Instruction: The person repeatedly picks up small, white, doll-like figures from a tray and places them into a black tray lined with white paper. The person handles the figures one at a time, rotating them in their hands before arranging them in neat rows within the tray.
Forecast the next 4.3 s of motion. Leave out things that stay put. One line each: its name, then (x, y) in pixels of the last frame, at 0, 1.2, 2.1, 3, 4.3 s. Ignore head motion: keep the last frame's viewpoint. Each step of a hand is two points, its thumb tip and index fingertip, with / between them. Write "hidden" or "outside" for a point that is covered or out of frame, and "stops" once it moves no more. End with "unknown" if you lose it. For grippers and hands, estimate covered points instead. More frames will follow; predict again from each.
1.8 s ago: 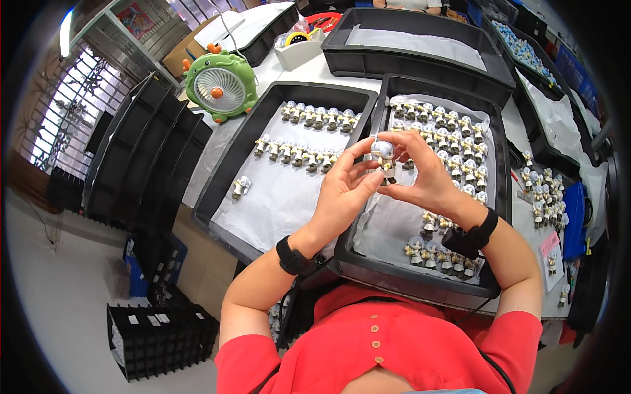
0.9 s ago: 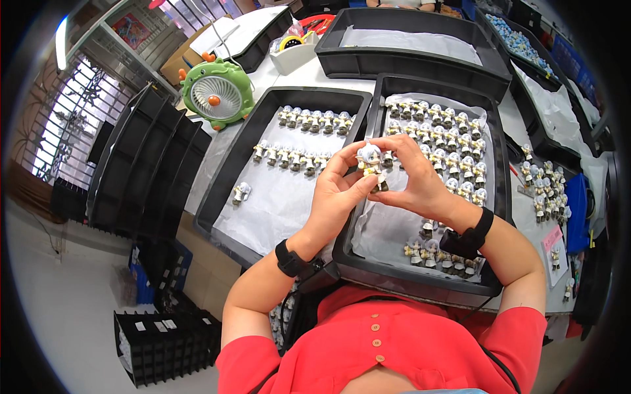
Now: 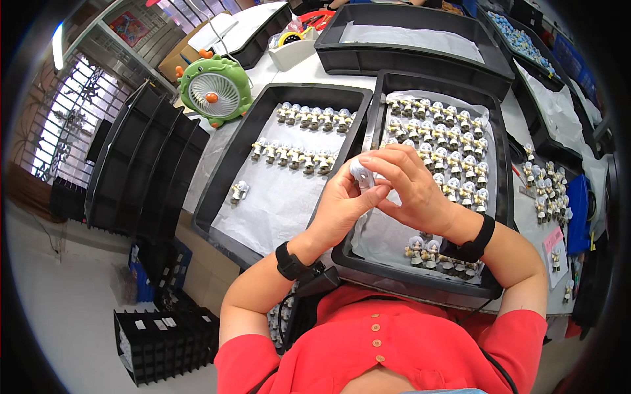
small white doll figure: (365, 177) (367, 166) (251, 185) hidden (251, 196)
small white doll figure: hidden hidden hidden (418, 182) (367, 167)
left hand: (382, 186)/(380, 155) (343, 153)/(372, 138) (251, 190)/(248, 177) (310, 164)/(308, 147) (350, 160)/(362, 133)
right hand: (378, 194)/(367, 158) (375, 201)/(372, 146) (396, 159)/(392, 148) (419, 195)/(415, 171) (378, 200)/(376, 130)

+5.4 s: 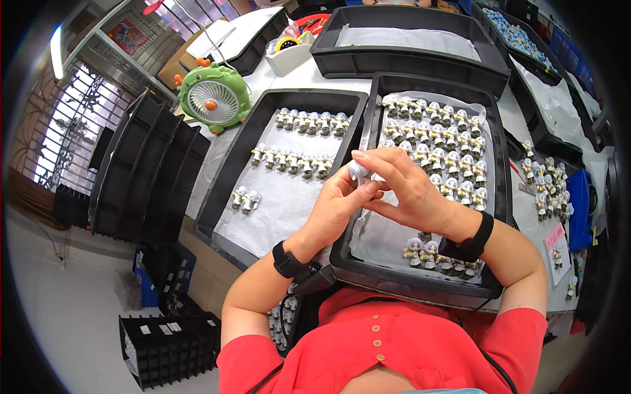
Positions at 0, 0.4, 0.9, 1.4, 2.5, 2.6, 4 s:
small white doll figure: (363, 173) (362, 175) (362, 174) (359, 169) (271, 190) (271, 190) (261, 202)
left hand: (373, 182)/(379, 162) (357, 169)/(380, 157) (339, 152)/(381, 153) (335, 153)/(366, 147) (267, 187)/(279, 166) (266, 186)/(279, 166) (267, 207)/(266, 189)
right hand: (370, 201)/(357, 157) (370, 206)/(361, 153) (371, 206)/(361, 150) (372, 195)/(363, 157) (382, 169)/(378, 163) stops

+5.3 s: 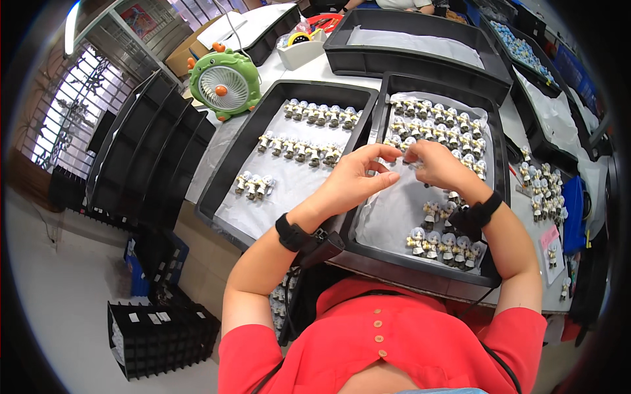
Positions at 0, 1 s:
small white doll figure: (422, 171) (381, 161)
left hand: (396, 177)/(398, 154) (367, 152)/(377, 139)
right hand: (420, 168)/(409, 158) (385, 189)/(378, 125)

